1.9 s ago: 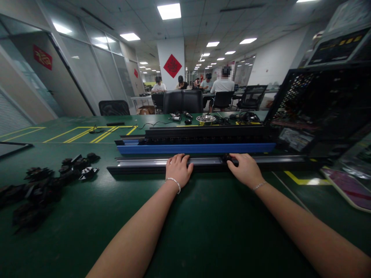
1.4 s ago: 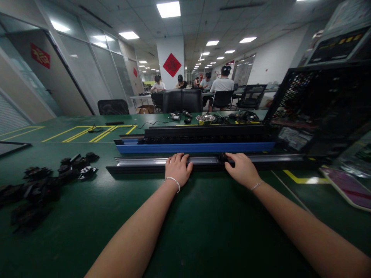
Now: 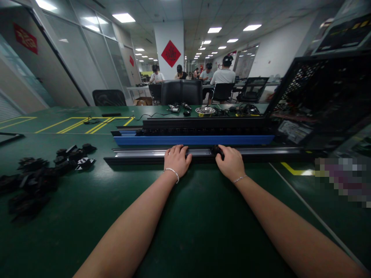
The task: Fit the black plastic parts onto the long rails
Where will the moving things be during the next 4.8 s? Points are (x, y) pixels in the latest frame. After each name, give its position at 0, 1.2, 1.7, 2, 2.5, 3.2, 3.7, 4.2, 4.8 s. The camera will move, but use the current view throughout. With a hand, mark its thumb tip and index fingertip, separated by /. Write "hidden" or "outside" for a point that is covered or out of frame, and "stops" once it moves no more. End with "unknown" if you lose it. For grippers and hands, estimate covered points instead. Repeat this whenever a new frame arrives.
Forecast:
black plastic part with metal plate: (216, 151) (204, 151) (203, 151) (199, 150) (194, 150) (189, 151) (185, 150) (180, 150) (172, 151)
left hand: (190, 154)/(188, 147) (191, 154)/(188, 148) (191, 154)/(188, 147) (191, 155)/(188, 148) (191, 154)/(188, 146) (192, 152)/(188, 148) (188, 152)/(184, 148) (183, 152)/(179, 148) (176, 152)/(172, 147)
right hand: (219, 154)/(217, 146) (209, 162)/(207, 148) (209, 162)/(207, 149) (206, 165)/(204, 149) (202, 166)/(199, 151) (204, 166)/(196, 151) (203, 165)/(196, 153) (204, 165)/(197, 154) (206, 162)/(202, 156)

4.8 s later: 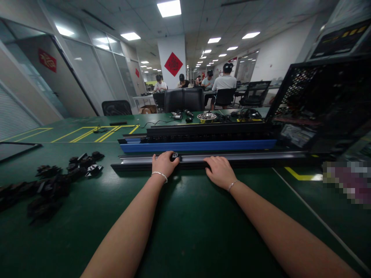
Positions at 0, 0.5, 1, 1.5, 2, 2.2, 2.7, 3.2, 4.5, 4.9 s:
black plastic part with metal plate: (174, 157) (174, 157) (170, 157) (162, 157) (157, 158) (157, 158) (151, 158) (144, 158) (126, 158) (122, 158)
left hand: (178, 158)/(175, 153) (176, 158)/(173, 153) (173, 158)/(170, 153) (163, 159)/(160, 153) (158, 159)/(157, 154) (157, 159)/(156, 153) (152, 159)/(150, 154) (146, 159)/(144, 155) (129, 158)/(125, 154) (125, 158)/(120, 154)

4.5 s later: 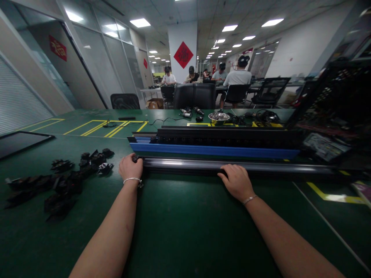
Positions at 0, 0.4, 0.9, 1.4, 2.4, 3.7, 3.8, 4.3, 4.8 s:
black plastic part with metal plate: (136, 158) (132, 158) (129, 159) (123, 160) (114, 172) stops
long black rail: (220, 168) (220, 168) (220, 168) (220, 168) (215, 162) (215, 133) (216, 133) (216, 137) (215, 140)
long blue rail: (209, 150) (209, 150) (209, 150) (209, 150) (209, 150) (210, 155) (211, 157) stops
left hand: (139, 159)/(135, 154) (135, 159)/(130, 153) (132, 159)/(126, 153) (126, 160)/(121, 154) (193, 166)/(190, 160) (193, 132)/(191, 129) (193, 133)/(191, 131) (191, 135)/(189, 134) (190, 138)/(188, 136)
right hand: (219, 173)/(221, 171) (221, 173)/(221, 171) (221, 173)/(221, 172) (222, 173)/(221, 172) (222, 165)/(221, 164) (205, 156)/(207, 154) (205, 157)/(207, 155) (205, 159)/(207, 156) (205, 161)/(208, 158)

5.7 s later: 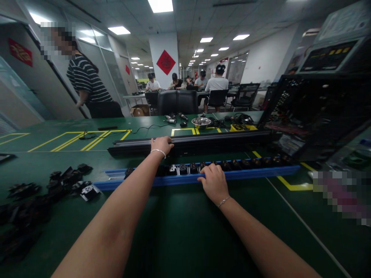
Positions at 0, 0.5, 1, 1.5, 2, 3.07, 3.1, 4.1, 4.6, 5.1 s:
long black rail: (198, 145) (188, 151) stops
long blue rail: (201, 177) (210, 179) stops
black plastic part: (129, 171) (148, 169) (151, 169) (151, 168) (138, 169) (120, 169) (119, 170) (99, 178) (92, 183) (92, 183)
left hand: (173, 145)/(171, 141) (152, 168)/(148, 162) (154, 171)/(151, 162) (154, 170)/(152, 163) (140, 170)/(138, 164) (119, 170)/(117, 164) (119, 170)/(117, 164) (99, 178)/(97, 172) (142, 169)/(143, 163) (163, 169)/(160, 163)
right hand: (200, 177)/(202, 175) (215, 176)/(217, 174) (217, 176)/(216, 172) (208, 177)/(207, 164) stops

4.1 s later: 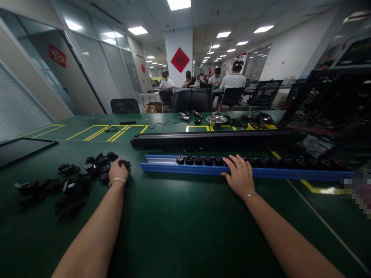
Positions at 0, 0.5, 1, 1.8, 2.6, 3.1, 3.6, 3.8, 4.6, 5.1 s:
black plastic part with metal plate: (180, 160) (180, 160) (179, 160) (171, 159) (168, 159) (168, 160) (164, 160) (163, 160) (155, 160) (150, 159)
left hand: (124, 165)/(123, 159) (162, 159)/(163, 154) (181, 161)/(178, 155) (173, 160)/(171, 156) (169, 160)/(167, 156) (169, 160)/(166, 157) (165, 160)/(164, 157) (163, 160)/(162, 157) (157, 160)/(154, 156) (151, 160)/(149, 156)

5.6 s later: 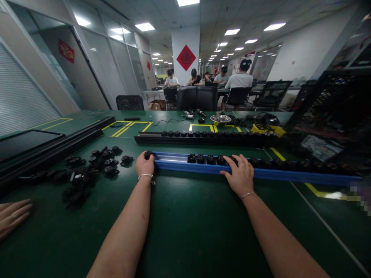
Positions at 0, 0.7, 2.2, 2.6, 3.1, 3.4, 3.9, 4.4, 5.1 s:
black plastic part with metal plate: (148, 155) (142, 155) (128, 164) stops
left hand: (151, 155)/(148, 152) (144, 156)/(143, 153) (192, 161)/(190, 153) (194, 160)/(192, 155) (193, 159)/(191, 155) (192, 160)/(191, 155) (188, 161)/(189, 153) stops

